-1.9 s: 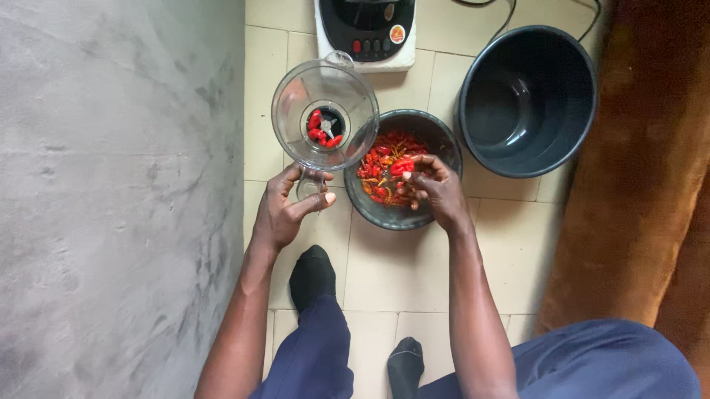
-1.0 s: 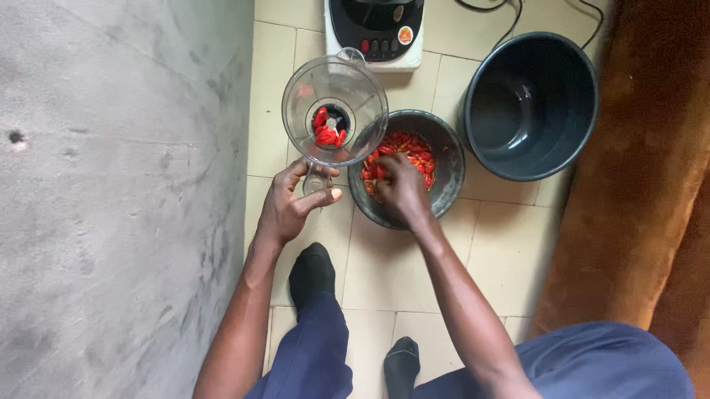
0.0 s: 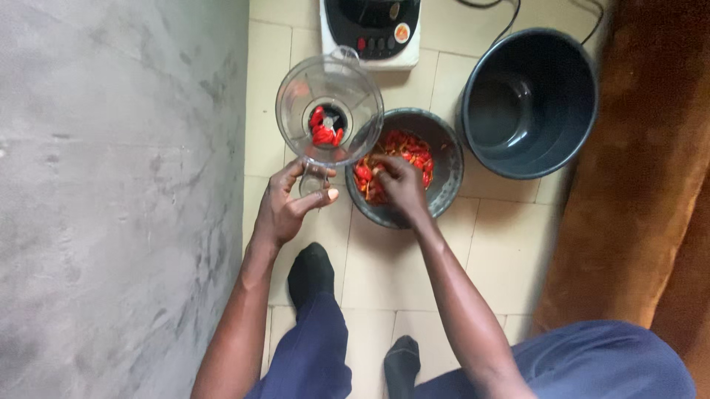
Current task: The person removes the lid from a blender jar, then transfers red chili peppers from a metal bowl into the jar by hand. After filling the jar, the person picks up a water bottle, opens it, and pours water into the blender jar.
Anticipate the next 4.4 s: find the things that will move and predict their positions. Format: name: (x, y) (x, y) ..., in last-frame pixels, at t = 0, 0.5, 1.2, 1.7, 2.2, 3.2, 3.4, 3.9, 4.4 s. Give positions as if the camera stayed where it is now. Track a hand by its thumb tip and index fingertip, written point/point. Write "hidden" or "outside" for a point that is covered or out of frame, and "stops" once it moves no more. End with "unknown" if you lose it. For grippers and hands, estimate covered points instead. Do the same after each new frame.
handful of red chili peppers: hidden hidden (375, 168) (404, 171) (406, 166) (328, 116) (328, 116) hidden hidden
right hand: (378, 172)/(374, 156) (370, 177)/(368, 163) (372, 172)/(367, 160) (419, 154)/(405, 148) (412, 173)/(405, 149) (409, 135)/(410, 116) (367, 178)/(374, 143) (414, 176)/(402, 148) (394, 174)/(393, 164)

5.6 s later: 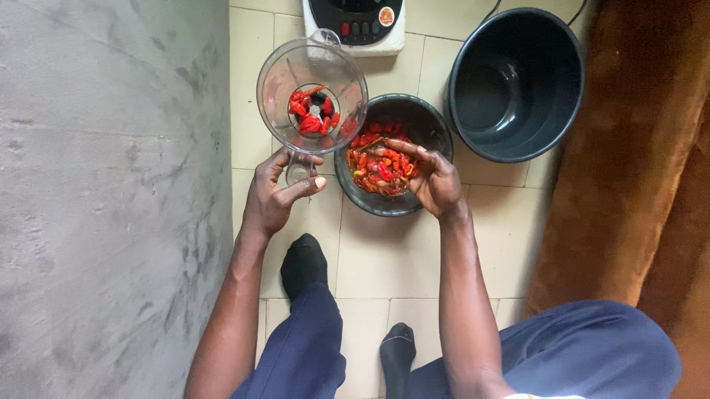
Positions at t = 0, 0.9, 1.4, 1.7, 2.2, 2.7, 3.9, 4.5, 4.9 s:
handful of red chili peppers: (393, 166) (396, 162) (409, 148) (324, 103) (308, 103) hidden hidden hidden hidden
right hand: (423, 147)/(392, 142) (416, 149)/(395, 138) (401, 145)/(402, 126) (334, 113)/(319, 89) (408, 118)/(407, 106) (378, 158)/(376, 141) (382, 161)/(395, 136) (366, 163)/(374, 131) (377, 165)/(376, 156)

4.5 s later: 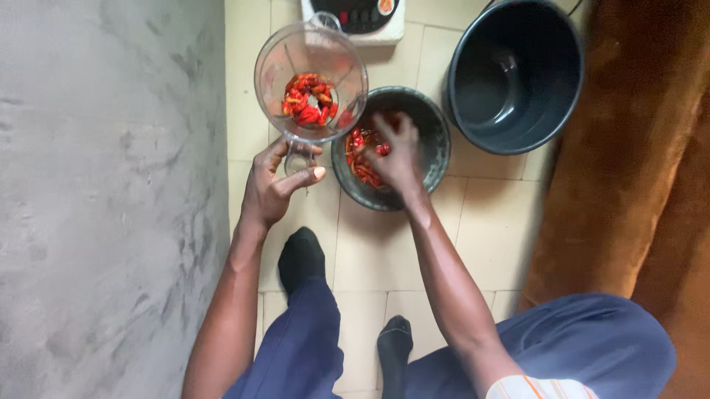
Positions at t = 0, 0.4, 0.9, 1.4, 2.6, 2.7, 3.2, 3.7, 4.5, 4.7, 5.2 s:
handful of red chili peppers: hidden hidden (374, 173) (391, 167) (397, 160) (398, 160) (395, 162) (365, 101) (309, 95) hidden hidden
right hand: (364, 155)/(373, 122) (376, 156)/(374, 148) (374, 175)/(369, 165) (406, 147)/(387, 145) (430, 128)/(392, 137) (430, 127)/(392, 137) (426, 129)/(393, 139) (396, 84)/(368, 64) (384, 139)/(394, 114) (365, 162)/(371, 136) (388, 146)/(396, 121)

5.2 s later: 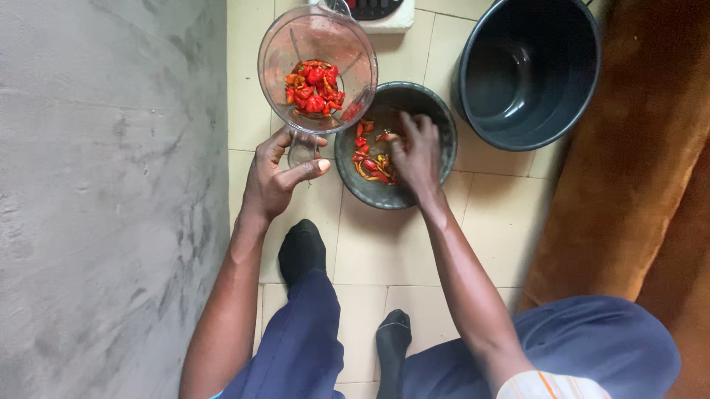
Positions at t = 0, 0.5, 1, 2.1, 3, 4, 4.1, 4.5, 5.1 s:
handful of red chili peppers: hidden (406, 140) (371, 173) (423, 159) (429, 160) (342, 78) (319, 89) (312, 86) hidden
right hand: (393, 139)/(402, 114) (402, 149)/(396, 135) (372, 176)/(369, 164) (416, 160)/(415, 146) (421, 159)/(420, 143) (338, 82)/(327, 55) (343, 78)/(322, 47) (389, 87)/(351, 55) (421, 122)/(417, 111)

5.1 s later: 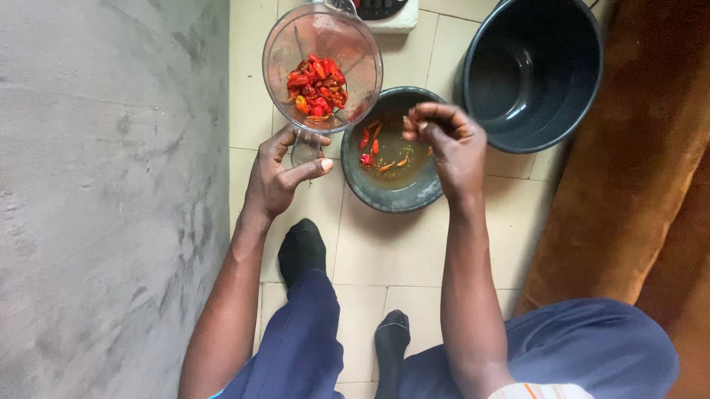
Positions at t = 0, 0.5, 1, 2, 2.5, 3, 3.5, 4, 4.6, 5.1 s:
thin pepper stem: hidden (400, 149) (410, 160) (402, 161) (397, 161) (327, 185) (314, 187) stops
handful of red chili peppers: hidden hidden hidden hidden hidden hidden hidden (378, 142) (407, 145) (407, 144)
left hand: (327, 162)/(323, 146) (327, 164)/(321, 148) (327, 164)/(321, 147) (376, 183)/(383, 172) (399, 161)/(404, 159) (326, 176)/(326, 172) (283, 178)/(270, 156) (328, 151)/(316, 136) (310, 140)/(306, 127) (316, 142)/(312, 132)
right hand: (424, 122)/(420, 111) (412, 149)/(412, 135) (420, 156)/(412, 132) (403, 148)/(415, 116) (423, 151)/(426, 116) (460, 137)/(459, 124) (423, 146)/(427, 129) (380, 148)/(383, 130) (404, 155)/(407, 137) (409, 155)/(404, 134)

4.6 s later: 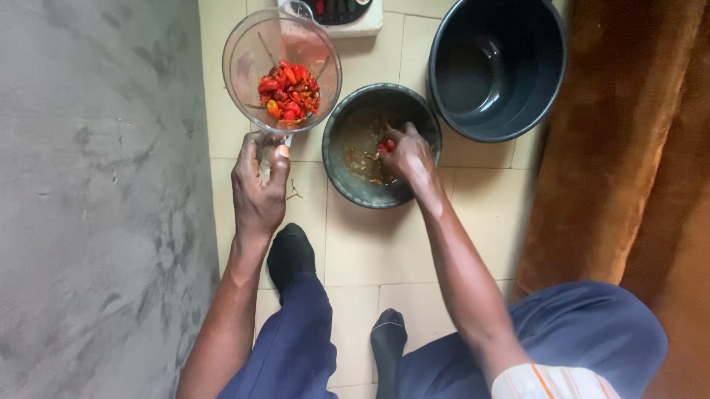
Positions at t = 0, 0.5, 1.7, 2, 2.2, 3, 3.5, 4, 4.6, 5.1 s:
handful of red chili peppers: (386, 146) (386, 145) (339, 180) (363, 168) (383, 149) (298, 53) (279, 88) hidden hidden hidden
small orange chili peppers: hidden hidden hidden (341, 170) (341, 170) (341, 170) (341, 170) (337, 154) (332, 177) (335, 164)
right hand: (383, 156)/(385, 139) (387, 156)/(381, 136) (340, 186)/(332, 175) (369, 160)/(361, 151) (390, 146)/(387, 134) (315, 62)/(289, 28) (397, 116)/(393, 99) (343, 154)/(351, 134) (330, 174)/(333, 176) (344, 176)/(342, 168)

